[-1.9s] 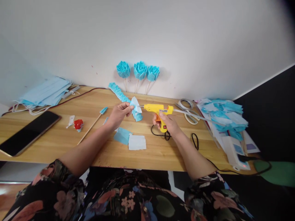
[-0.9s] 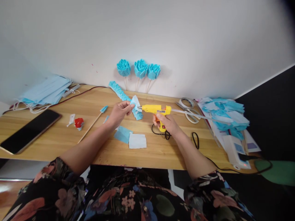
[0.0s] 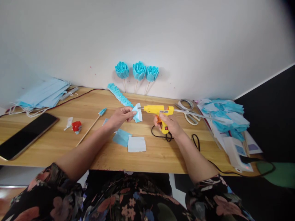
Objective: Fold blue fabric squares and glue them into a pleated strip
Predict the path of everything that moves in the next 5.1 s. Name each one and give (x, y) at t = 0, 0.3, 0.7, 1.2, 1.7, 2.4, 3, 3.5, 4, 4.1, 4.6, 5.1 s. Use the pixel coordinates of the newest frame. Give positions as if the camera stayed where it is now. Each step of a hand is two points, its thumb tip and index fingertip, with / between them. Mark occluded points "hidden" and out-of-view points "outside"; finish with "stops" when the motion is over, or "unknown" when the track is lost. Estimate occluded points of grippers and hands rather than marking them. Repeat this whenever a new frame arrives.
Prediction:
yellow hot glue gun: (160, 111) (159, 112) (160, 111) (170, 108) (162, 110) (162, 107) (180, 104) (178, 109) (176, 114) stops
folded blue and white fabric square: (137, 112) (137, 111) (138, 114) (138, 113) (134, 106) stops
white-handled scissors: (189, 114) (189, 114) (189, 114) (189, 114) (189, 114) (189, 114) (189, 114) (189, 114) (189, 114) (189, 114) (189, 114) (196, 108)
left hand: (137, 112)/(132, 117) (137, 113)/(132, 118) (139, 114)/(132, 119) (139, 115)/(132, 119) (133, 107)/(128, 113) stops
right hand: (159, 114)/(155, 123) (158, 114)/(156, 124) (158, 114)/(157, 123) (165, 111)/(161, 117) (162, 112)/(157, 121) (162, 110)/(157, 118) (184, 99)/(174, 109) unknown

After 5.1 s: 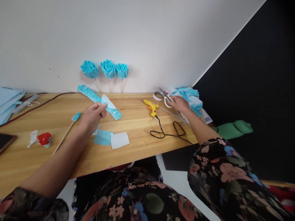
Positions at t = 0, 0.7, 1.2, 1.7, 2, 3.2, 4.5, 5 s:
folded blue and white fabric square: (107, 103) (107, 102) (109, 103) (110, 103) (112, 105) (114, 107) (114, 107) (110, 104)
left hand: (107, 104)/(103, 111) (107, 104)/(103, 111) (108, 105)/(103, 112) (109, 105)/(104, 112) (112, 107)/(107, 113) (116, 108)/(113, 113) (115, 108)/(112, 113) (112, 106)/(107, 112)
right hand: (169, 102)/(170, 100) (152, 116)/(150, 100) (152, 118)/(156, 103) (151, 106)/(156, 99) (131, 105)/(127, 101) (115, 111)/(116, 97) (116, 112)/(114, 100) (120, 111)/(117, 97)

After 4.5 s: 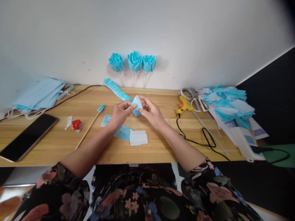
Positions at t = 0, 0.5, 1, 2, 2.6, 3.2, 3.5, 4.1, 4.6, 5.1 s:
folded blue and white fabric square: (137, 104) (134, 100) (139, 108) (141, 108) (140, 108) (141, 112) (142, 113) (139, 106) (140, 106) (138, 109)
left hand: (139, 104)/(134, 110) (135, 102)/(129, 108) (141, 109)/(136, 112) (140, 107)/(137, 110) (138, 106)/(135, 111) (141, 109)/(137, 112) (142, 111)/(138, 114) (138, 106)/(135, 110) stops
right hand: (138, 109)/(137, 95) (142, 108)/(140, 93) (142, 105)/(139, 93) (142, 107)/(139, 95) (143, 105)/(139, 95) (143, 103)/(140, 93) (143, 102)/(142, 92) (140, 106)/(139, 94) (140, 108)/(139, 95) (138, 112)/(135, 97)

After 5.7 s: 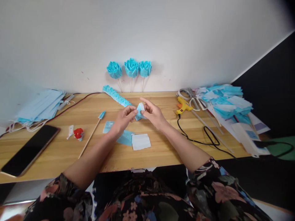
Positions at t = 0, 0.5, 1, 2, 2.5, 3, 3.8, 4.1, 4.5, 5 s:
folded blue and white fabric square: (140, 110) (141, 114) (142, 116) (139, 111) (135, 108) (134, 107) (138, 109) (139, 111) (138, 112) (139, 113)
right hand: (141, 112)/(138, 98) (143, 106)/(141, 96) (142, 108)/(140, 98) (140, 112)/(138, 100) (142, 107)/(140, 99) (137, 113)/(135, 103) (139, 113)/(136, 102) (140, 114)/(136, 102) (141, 109)/(137, 102) (140, 114)/(136, 104)

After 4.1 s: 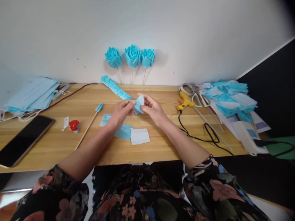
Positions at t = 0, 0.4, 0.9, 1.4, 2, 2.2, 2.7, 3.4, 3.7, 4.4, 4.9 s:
folded blue and white fabric square: (139, 104) (138, 106) (139, 107) (141, 111) (136, 103) (135, 102) (134, 101) (138, 106) (140, 104) (139, 105) (134, 99)
left hand: (137, 100)/(135, 108) (138, 104)/(135, 109) (140, 103)/(136, 108) (142, 108)/(138, 111) (135, 101)/(132, 106) (134, 101)/(132, 105) (133, 100)/(131, 105) (138, 103)/(135, 108) (137, 101)/(134, 108) (139, 104)/(135, 108) (133, 100)/(130, 106)
right hand: (140, 107)/(137, 95) (141, 103)/(137, 94) (140, 107)/(136, 97) (140, 103)/(138, 93) (144, 97)/(145, 101) (145, 97)/(144, 102) (150, 94)/(149, 106) (139, 106)/(135, 96) (142, 104)/(139, 93) (140, 105)/(138, 92) (142, 99)/(137, 102)

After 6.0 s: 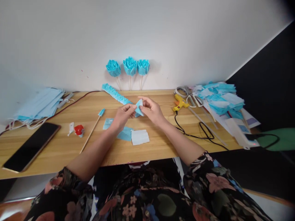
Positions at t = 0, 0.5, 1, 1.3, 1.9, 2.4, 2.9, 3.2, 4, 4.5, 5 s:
yellow hot glue gun: (181, 103) (181, 103) (180, 101) (180, 101) (182, 82) (167, 91) (156, 102) (155, 102) (155, 103) (158, 103) (155, 104)
folded blue and white fabric square: (139, 107) (134, 104) (135, 105) (135, 104) (133, 104) (132, 105) (131, 104) stops
left hand: (138, 105)/(136, 111) (134, 105)/(131, 108) (136, 106)/(131, 108) (134, 106)/(131, 108) (134, 104)/(130, 109) (132, 102)/(131, 108) (130, 102)/(129, 107) stops
right hand: (139, 107)/(137, 98) (161, 96)/(157, 90) (178, 105)/(183, 111) (174, 105)/(179, 110) (181, 96)/(183, 92) (162, 100)/(158, 95) (155, 105)/(151, 113) (153, 105)/(151, 114) (152, 106)/(153, 116) (153, 109)/(150, 113) (152, 110)/(152, 116)

